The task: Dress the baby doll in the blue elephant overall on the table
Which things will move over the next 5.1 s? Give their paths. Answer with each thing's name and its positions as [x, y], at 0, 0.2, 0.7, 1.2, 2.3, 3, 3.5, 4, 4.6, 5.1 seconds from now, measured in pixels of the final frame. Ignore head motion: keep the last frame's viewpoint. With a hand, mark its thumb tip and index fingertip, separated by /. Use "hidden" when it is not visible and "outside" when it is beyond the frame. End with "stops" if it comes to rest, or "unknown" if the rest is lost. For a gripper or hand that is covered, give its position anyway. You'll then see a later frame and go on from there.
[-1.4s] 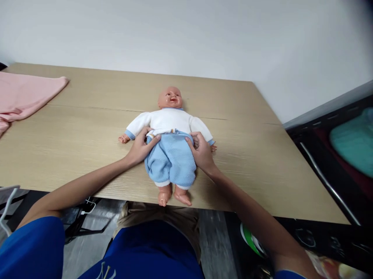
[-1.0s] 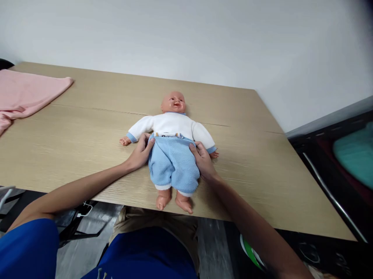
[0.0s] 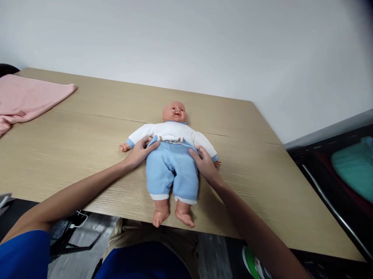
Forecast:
baby doll: [173, 139] [173, 139] [173, 139] [173, 139] [173, 139] [173, 139] [173, 139] [174, 148] [170, 144] [171, 140]
blue elephant overall: [173, 166] [173, 166] [171, 166] [172, 164] [170, 161] [170, 160] [170, 161] [168, 162] stops
left hand: [160, 142]/[155, 145] [155, 146]/[152, 148] [155, 141]/[152, 144] [153, 143]/[149, 146] [151, 132]/[148, 137] [151, 129]/[150, 135] [149, 133]/[150, 135] [149, 141]/[149, 141] [144, 146]/[143, 145] [141, 126]/[140, 130]
right hand: [188, 148]/[191, 154] [195, 153]/[196, 154] [191, 151]/[190, 155] [195, 152]/[191, 153] [199, 145]/[198, 151] [192, 146]/[196, 144] [199, 141]/[203, 137] [143, 136]/[135, 134] [155, 130]/[147, 126] [156, 134]/[161, 134]

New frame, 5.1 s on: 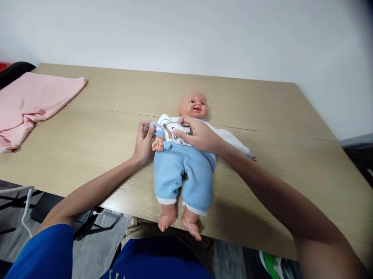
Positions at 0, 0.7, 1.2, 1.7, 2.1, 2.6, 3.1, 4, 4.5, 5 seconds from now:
right hand: [171, 131]/[177, 131] [178, 121]/[184, 123] [187, 117]/[192, 120] [192, 114]/[195, 121] [197, 126]/[204, 128] [232, 159]/[239, 145] [239, 138]/[251, 124] unknown

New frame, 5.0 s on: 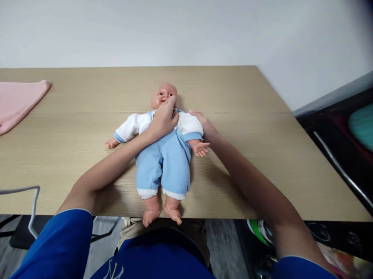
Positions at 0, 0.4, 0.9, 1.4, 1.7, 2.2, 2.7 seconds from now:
left hand: [178, 112]/[180, 108] [176, 113]/[180, 107] [187, 113]/[184, 105] [159, 166]/[155, 154] [158, 222]/[142, 183] [147, 213]/[145, 190] [172, 157]/[167, 136]
right hand: [185, 111]/[183, 114] [208, 134]/[204, 129] [213, 123]/[213, 120] [187, 185]/[182, 174] [170, 220]/[174, 192] [192, 214]/[190, 196] [211, 153]/[220, 131]

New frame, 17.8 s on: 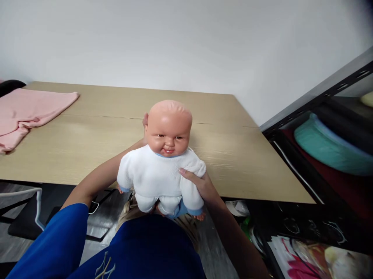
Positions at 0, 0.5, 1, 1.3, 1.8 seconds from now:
baby doll: [163, 167] [165, 154] [165, 143] [164, 138] [164, 137]
right hand: [178, 167]/[178, 154] [180, 141]/[177, 142] [183, 136]/[183, 132] [180, 140]/[188, 134] [182, 142]/[187, 138]

